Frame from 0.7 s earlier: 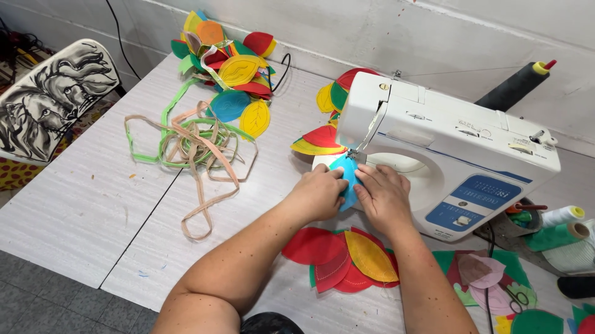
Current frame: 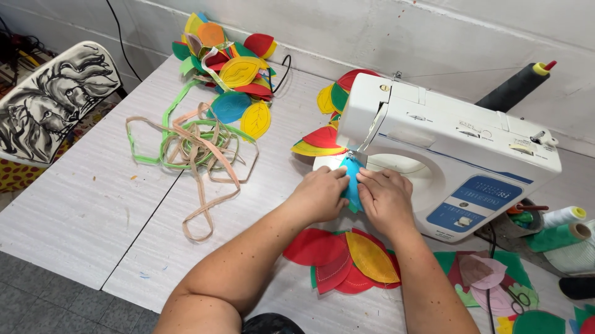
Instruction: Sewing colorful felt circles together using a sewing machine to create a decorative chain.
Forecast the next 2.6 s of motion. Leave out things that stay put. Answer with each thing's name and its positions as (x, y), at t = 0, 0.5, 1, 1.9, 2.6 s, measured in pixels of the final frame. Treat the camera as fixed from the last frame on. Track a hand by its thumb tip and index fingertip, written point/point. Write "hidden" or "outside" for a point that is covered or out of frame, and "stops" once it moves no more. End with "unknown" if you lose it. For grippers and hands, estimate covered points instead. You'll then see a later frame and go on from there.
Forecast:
left hand: (346, 202)/(348, 180) (348, 204)/(348, 182) (349, 206)/(348, 180) (351, 209)/(351, 178) (356, 212)/(353, 178)

